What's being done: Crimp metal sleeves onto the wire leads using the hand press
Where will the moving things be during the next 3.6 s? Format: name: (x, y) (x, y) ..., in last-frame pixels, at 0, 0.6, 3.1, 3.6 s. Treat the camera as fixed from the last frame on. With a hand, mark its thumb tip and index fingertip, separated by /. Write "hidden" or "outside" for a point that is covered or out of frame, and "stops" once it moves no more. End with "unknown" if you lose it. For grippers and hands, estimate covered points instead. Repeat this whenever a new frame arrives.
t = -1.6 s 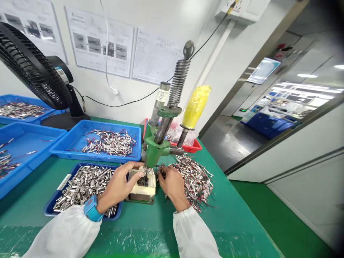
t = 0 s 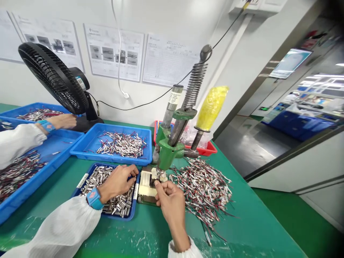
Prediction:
press lever with yellow handle: (212, 108) (212, 108) hidden (202, 107)
small metal sleeve: hidden (146, 169) (147, 172) (128, 164)
left hand: (133, 178)/(138, 176) (147, 170)/(147, 167) (149, 174)/(150, 175) (126, 160)/(128, 159)

